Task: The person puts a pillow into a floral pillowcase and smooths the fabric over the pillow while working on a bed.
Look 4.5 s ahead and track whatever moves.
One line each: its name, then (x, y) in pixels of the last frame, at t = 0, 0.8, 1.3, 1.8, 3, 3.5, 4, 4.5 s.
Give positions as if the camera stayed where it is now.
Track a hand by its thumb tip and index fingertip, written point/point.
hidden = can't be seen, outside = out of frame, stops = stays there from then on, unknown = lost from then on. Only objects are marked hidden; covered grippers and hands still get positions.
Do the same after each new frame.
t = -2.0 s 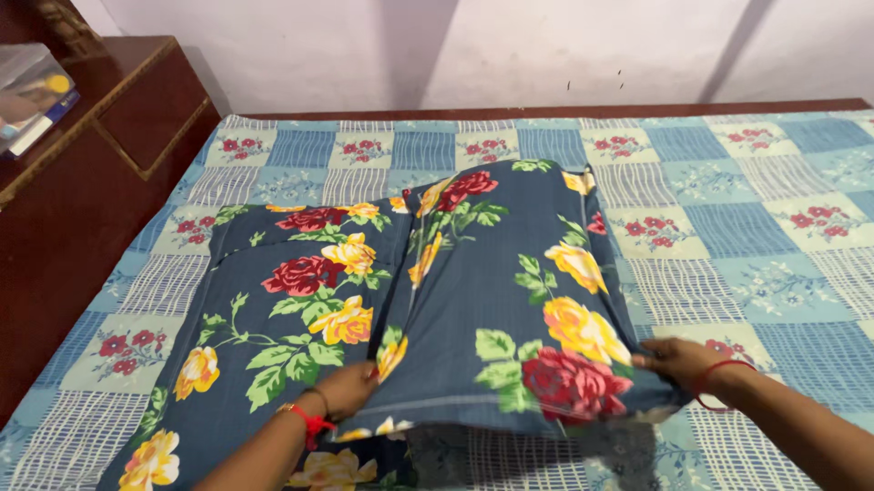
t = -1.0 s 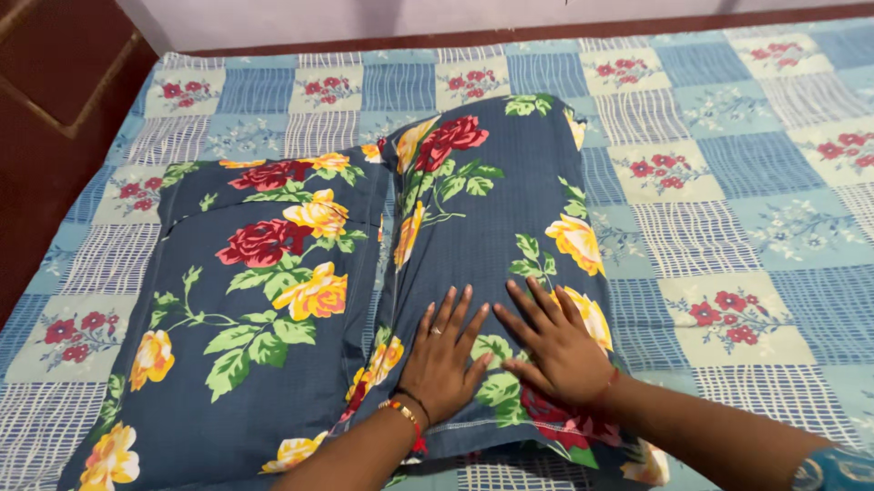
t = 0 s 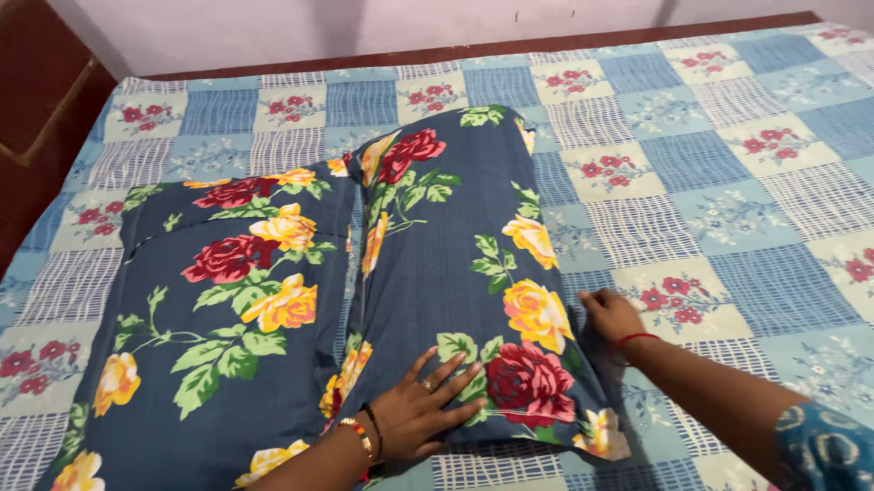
pillow in dark blue floral pillowcase: (457, 273) (470, 276) (467, 270) (474, 288) (437, 353) (420, 369) (423, 360) (423, 368)
left hand: (449, 453)/(481, 402) (451, 472)/(457, 463) (489, 409)/(490, 389) (508, 423)/(518, 337) (329, 320)/(314, 336) (510, 347)/(500, 289) (528, 351)/(526, 298) (521, 338)/(505, 286)
right hand: (580, 296)/(589, 308) (597, 300)/(610, 306) (587, 338)/(575, 344) (623, 395)/(628, 378) (496, 406)/(517, 432) (555, 279)/(562, 311) (615, 238)/(616, 238) (636, 235)/(634, 249)

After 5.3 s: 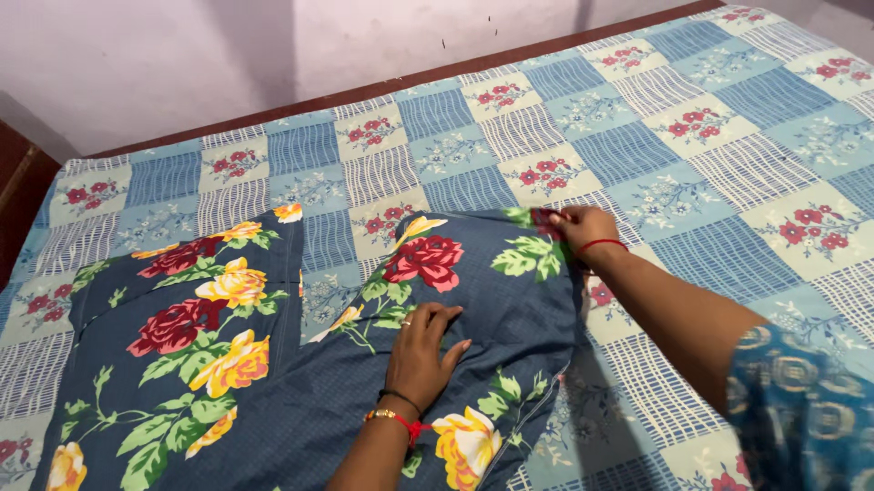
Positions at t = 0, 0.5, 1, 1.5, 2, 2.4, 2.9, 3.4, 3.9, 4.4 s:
pillow in dark blue floral pillowcase: (389, 402) (386, 394) (396, 404) (399, 397) (399, 387) (410, 394) (398, 405) (401, 445) (374, 418) (395, 408)
left hand: (466, 344)/(455, 306) (468, 342)/(452, 309) (461, 297)/(447, 285) (457, 283)/(444, 251) (458, 286)/(442, 251) (418, 262)/(405, 272) (386, 217)/(374, 235) (309, 169)/(317, 181) (333, 160)/(347, 187) (317, 168)/(321, 167)
right hand: (552, 221)/(560, 224) (564, 205)/(570, 210) (559, 238)/(567, 238) (499, 205)/(516, 215) (509, 213)/(519, 210) (493, 220)/(509, 222) (488, 182)/(492, 197) (435, 141)/(434, 165) (497, 226)/(495, 215) (581, 210)/(585, 197)

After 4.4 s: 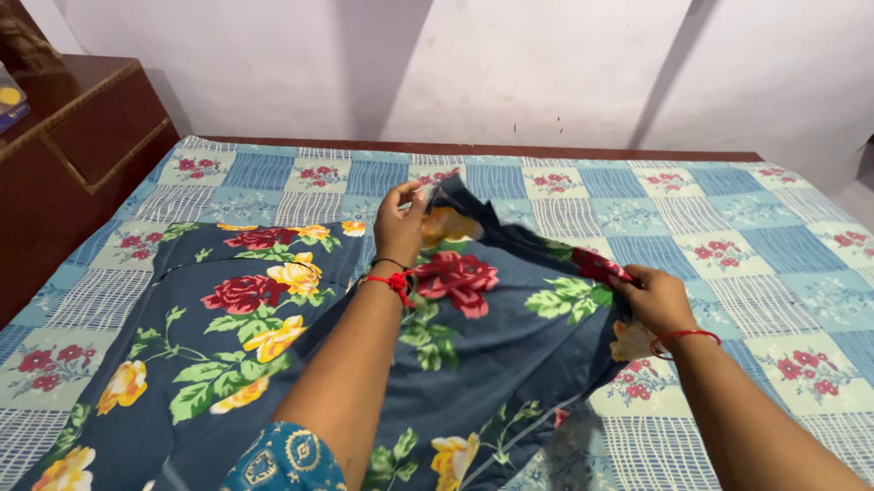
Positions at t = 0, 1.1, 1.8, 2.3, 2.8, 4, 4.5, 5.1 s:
pillow in dark blue floral pillowcase: (417, 402) (425, 386) (459, 337) (452, 332) (447, 337) (463, 343) (463, 337) (465, 321)
left hand: (418, 191)/(418, 191) (371, 369)/(327, 344) (393, 355)/(367, 336) (365, 400)/(331, 385) (362, 406)/(331, 368) outside/(317, 464) (338, 414)/(339, 383) (475, 324)/(461, 278)
right hand: (612, 282)/(617, 273) (567, 347)/(577, 371) (554, 313)/(559, 304) (546, 393)/(558, 393) (531, 401)/(539, 387) (587, 475)/(602, 479) (593, 406)/(599, 402) (495, 300)/(510, 260)

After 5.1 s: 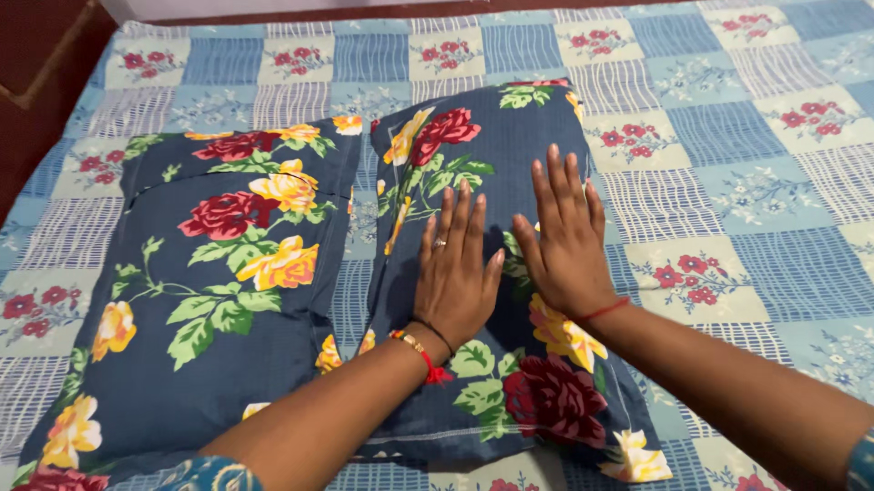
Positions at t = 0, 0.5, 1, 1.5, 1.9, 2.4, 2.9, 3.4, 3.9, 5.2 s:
left hand: (497, 262)/(477, 207) (496, 315)/(479, 260) (486, 299)/(471, 255) (488, 291)/(483, 254) (501, 302)/(485, 257) (548, 357)/(544, 306) (545, 356)/(542, 308) (540, 355)/(542, 308) (542, 358)/(541, 312) (449, 488)/(481, 411)
right hand: (522, 231)/(540, 179) (503, 288)/(513, 238) (489, 270)/(486, 228) (492, 261)/(511, 220) (594, 277)/(613, 284) (597, 295)/(593, 305) (592, 299)/(602, 297) (613, 358)/(625, 344) (620, 380)/(610, 364) (553, 483)/(536, 394)

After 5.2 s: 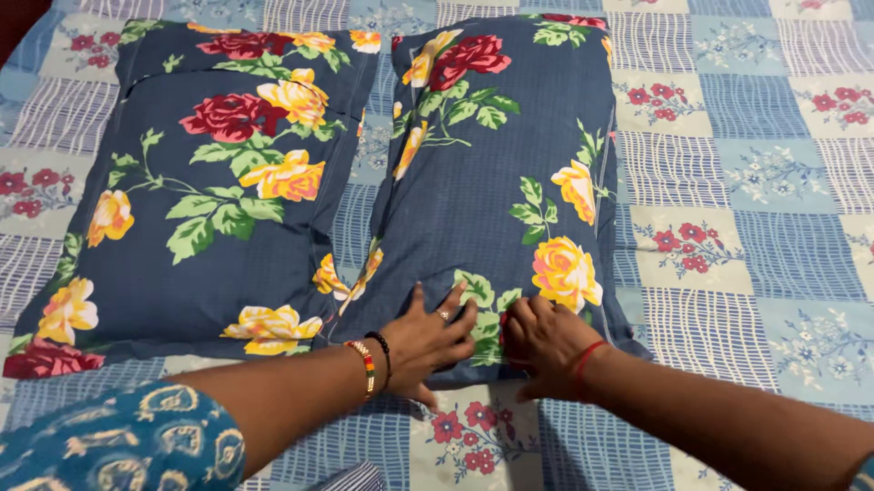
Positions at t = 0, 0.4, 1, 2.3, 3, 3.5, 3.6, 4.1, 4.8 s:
left hand: (428, 398)/(466, 336) (438, 332)/(450, 322) (422, 356)/(425, 315) (395, 206)/(385, 227) (388, 196)/(372, 202) (399, 242)/(389, 254) (395, 251)/(390, 268) (388, 244)/(380, 256) (387, 258)/(386, 266)
right hand: (524, 404)/(520, 327) (534, 344)/(529, 311) (521, 354)/(523, 327) (492, 226)/(514, 187) (515, 211)/(530, 167) (512, 214)/(520, 168) (512, 214)/(520, 169) (515, 216)/(523, 172) (485, 215)/(506, 190)

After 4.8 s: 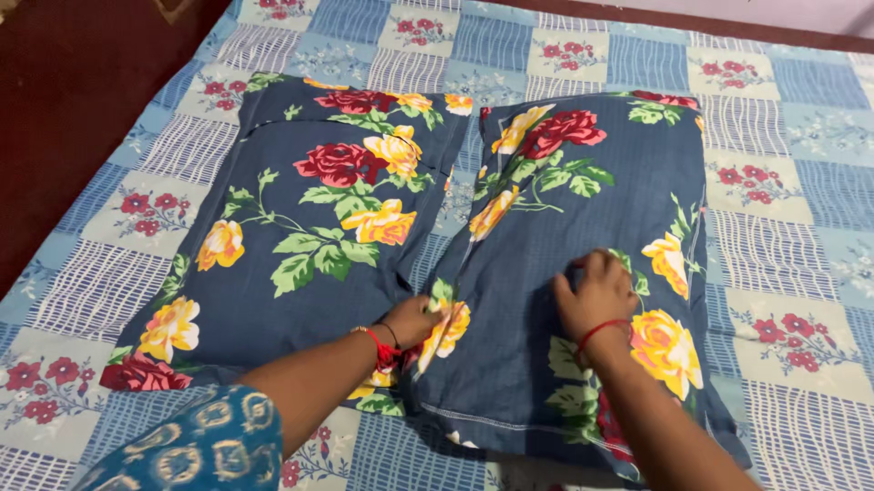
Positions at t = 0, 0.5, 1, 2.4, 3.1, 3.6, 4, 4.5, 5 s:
pillow in dark blue floral pillowcase: (574, 266) (587, 267) (576, 262) (557, 276) (542, 316) (547, 309) (576, 291) (557, 302) (593, 291)
left hand: (453, 306)/(450, 313) (490, 338)/(490, 319) (429, 293)/(416, 289) (505, 325)/(472, 276) (525, 256)/(482, 221) (531, 220)/(509, 231) (595, 225)/(555, 207) (560, 249)/(523, 227) (619, 205)/(590, 194)
right hand: (562, 277)/(585, 255) (490, 294)/(507, 301) (556, 297)/(578, 269) (624, 289)/(665, 307) (632, 272)/(655, 250) (669, 207)/(650, 244) (616, 189)/(618, 204) (633, 279)/(618, 311) (704, 232)/(653, 253)

